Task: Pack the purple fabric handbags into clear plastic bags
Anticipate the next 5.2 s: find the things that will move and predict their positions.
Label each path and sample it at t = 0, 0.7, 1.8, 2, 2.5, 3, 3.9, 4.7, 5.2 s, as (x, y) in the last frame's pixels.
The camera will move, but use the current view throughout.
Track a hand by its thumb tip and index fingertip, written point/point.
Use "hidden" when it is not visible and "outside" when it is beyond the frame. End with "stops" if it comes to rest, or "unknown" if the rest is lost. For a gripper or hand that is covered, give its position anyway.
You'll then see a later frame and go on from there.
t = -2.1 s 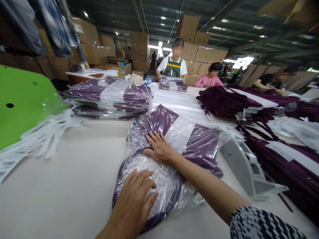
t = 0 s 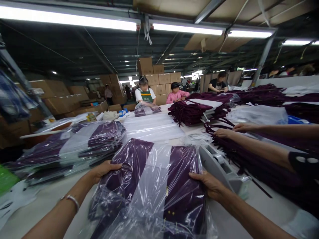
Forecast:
purple handbag in clear plastic bag: (152, 183) (158, 155) (120, 238) outside (119, 235) outside outside outside outside
left hand: (125, 164)/(124, 165) (100, 188)/(116, 167) outside outside outside outside outside outside outside
right hand: (188, 175)/(188, 172) (184, 155)/(171, 160) outside outside outside/(190, 220) outside/(182, 219) (232, 177)/(230, 169) (252, 181)/(253, 172) (250, 201)/(259, 208)

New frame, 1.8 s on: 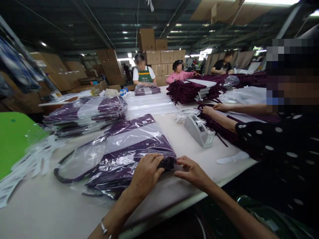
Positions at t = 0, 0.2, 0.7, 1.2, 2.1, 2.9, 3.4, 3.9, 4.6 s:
purple handbag in clear plastic bag: (127, 153) (125, 154) (126, 154) (123, 154) (121, 152) (120, 152) (117, 154) (121, 151) (120, 152)
white paper strip: (233, 158) (233, 158) (233, 158) (233, 158) (233, 158) (233, 158) (225, 162) (229, 162) (229, 162)
left hand: (161, 168)/(164, 158) (162, 167)/(166, 164) (161, 173)/(166, 165) (160, 175)/(164, 164) (155, 174)/(163, 168) (155, 173)/(163, 166) (158, 168)/(164, 163) (164, 165)/(167, 162) (161, 164)/(165, 161)
right hand: (175, 172)/(173, 167) (174, 169)/(171, 174) (171, 163)/(170, 153) (163, 168)/(165, 152) (201, 129)/(202, 126) (214, 132)/(217, 128) (210, 144)/(215, 147) (166, 162)/(174, 158) (165, 172)/(173, 165)

